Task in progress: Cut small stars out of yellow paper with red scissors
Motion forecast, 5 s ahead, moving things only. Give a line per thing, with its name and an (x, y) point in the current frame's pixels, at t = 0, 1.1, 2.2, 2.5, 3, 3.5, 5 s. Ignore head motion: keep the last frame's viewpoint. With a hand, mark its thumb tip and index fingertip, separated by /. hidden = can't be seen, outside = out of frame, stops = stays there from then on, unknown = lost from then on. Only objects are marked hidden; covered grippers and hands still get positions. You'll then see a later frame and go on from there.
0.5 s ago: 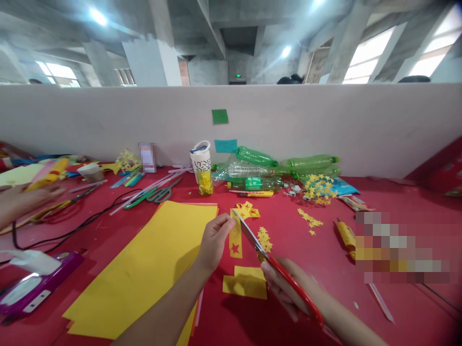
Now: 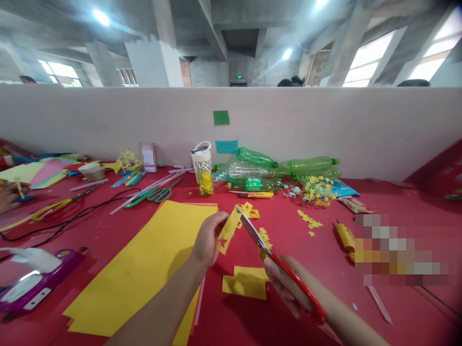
yellow paper strip with star cutouts: (230, 230) (215, 224) (215, 219) (217, 216) (215, 206) (215, 205) (214, 218)
left hand: (227, 214)/(229, 222) (229, 216)/(234, 227) (229, 216)/(233, 224) (229, 216)/(235, 226) (226, 215)/(228, 222) (226, 215)/(224, 223) (227, 216)/(226, 232)
right hand: (264, 261)/(278, 284) (257, 266)/(271, 288) (260, 268)/(275, 294) (262, 265)/(273, 289) stops

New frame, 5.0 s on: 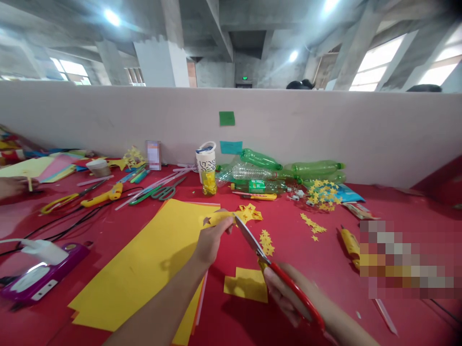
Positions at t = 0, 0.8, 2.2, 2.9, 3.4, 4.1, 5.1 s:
yellow paper strip with star cutouts: (218, 218) (218, 223) (224, 203) (233, 199) (237, 201) (237, 201) (228, 203)
left hand: (231, 217)/(229, 233) (233, 219)/(233, 233) (232, 217)/(232, 224) (229, 214)/(228, 218) (231, 216)/(232, 221) (231, 216)/(232, 222) (233, 219)/(234, 228)

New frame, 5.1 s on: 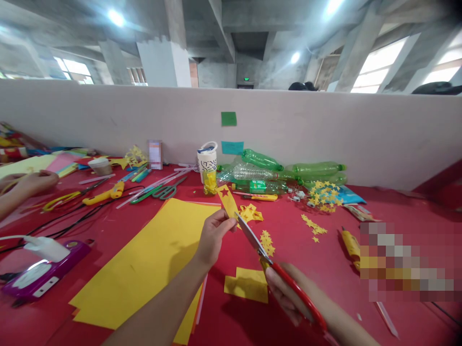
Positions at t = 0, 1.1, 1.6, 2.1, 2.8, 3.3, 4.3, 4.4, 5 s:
yellow paper strip with star cutouts: (229, 203) (229, 204) (237, 203) (236, 200) (234, 203) (239, 205) (249, 206) (249, 209) (251, 222)

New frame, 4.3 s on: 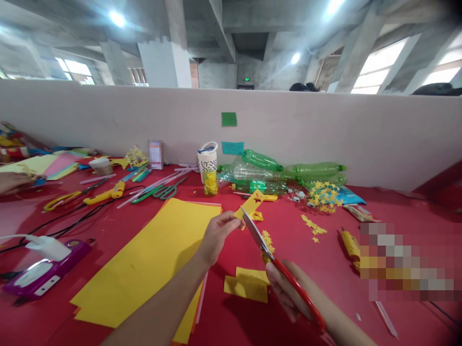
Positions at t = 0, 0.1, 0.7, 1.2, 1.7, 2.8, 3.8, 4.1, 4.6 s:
yellow paper strip with star cutouts: (249, 206) (249, 209) (251, 222) (252, 221) (253, 221) (250, 222) (246, 206) stops
left hand: (238, 219)/(242, 226) (237, 218)/(241, 223) (234, 216)/(233, 223) (233, 216)/(232, 225) (233, 216)/(232, 225) (233, 217)/(231, 226) (236, 219)/(235, 231) stops

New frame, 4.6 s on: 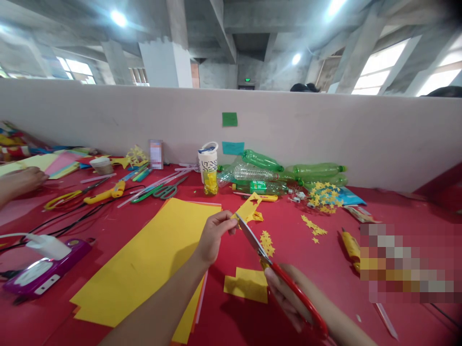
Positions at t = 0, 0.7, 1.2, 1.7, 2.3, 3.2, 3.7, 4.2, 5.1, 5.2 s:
red-handled scissors: (275, 267) (275, 266) (275, 268) (276, 267) (276, 266) (276, 267) (275, 267) (275, 267) (274, 269) (283, 261)
yellow paper strip with star cutouts: (248, 209) (236, 208) (243, 229) (243, 229) (242, 230) (239, 231) (239, 231) (250, 227) stops
left hand: (235, 220)/(236, 229) (232, 214)/(233, 219) (233, 217)/(232, 223) (233, 217)/(232, 222) (233, 217)/(232, 223) (232, 219)/(229, 226) (232, 216)/(230, 225) stops
right hand: (259, 270)/(276, 290) (260, 270)/(274, 288) (262, 270)/(275, 291) (261, 272)/(276, 291) (261, 272)/(279, 291) (262, 273)/(278, 290) (263, 270)/(274, 289) (263, 270)/(274, 291) (257, 271)/(270, 288) (266, 257)/(279, 273)

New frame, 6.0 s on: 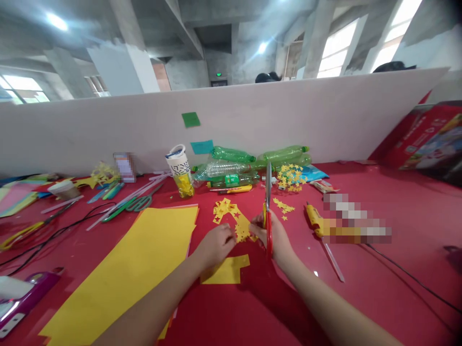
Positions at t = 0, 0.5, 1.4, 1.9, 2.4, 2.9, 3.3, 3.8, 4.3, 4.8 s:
red-handled scissors: (269, 215) (259, 220) (241, 255) stops
yellow paper strip with star cutouts: (243, 228) (234, 232) (187, 213) (194, 222) (195, 220) (193, 219) (194, 220) (193, 219) (191, 219) (192, 223)
left hand: (234, 237)/(234, 245) (233, 237)/(233, 237) (190, 215)/(191, 220) (205, 222)/(205, 225) (203, 223)/(201, 224) stops
right hand: (248, 224)/(258, 223) (241, 236)/(251, 231) (230, 259)/(249, 263) (228, 257)/(245, 265) (224, 259)/(240, 270) (224, 259)/(241, 269) (222, 259)/(241, 270) (222, 259)/(243, 269) (223, 260)/(244, 268) (227, 262)/(244, 272)

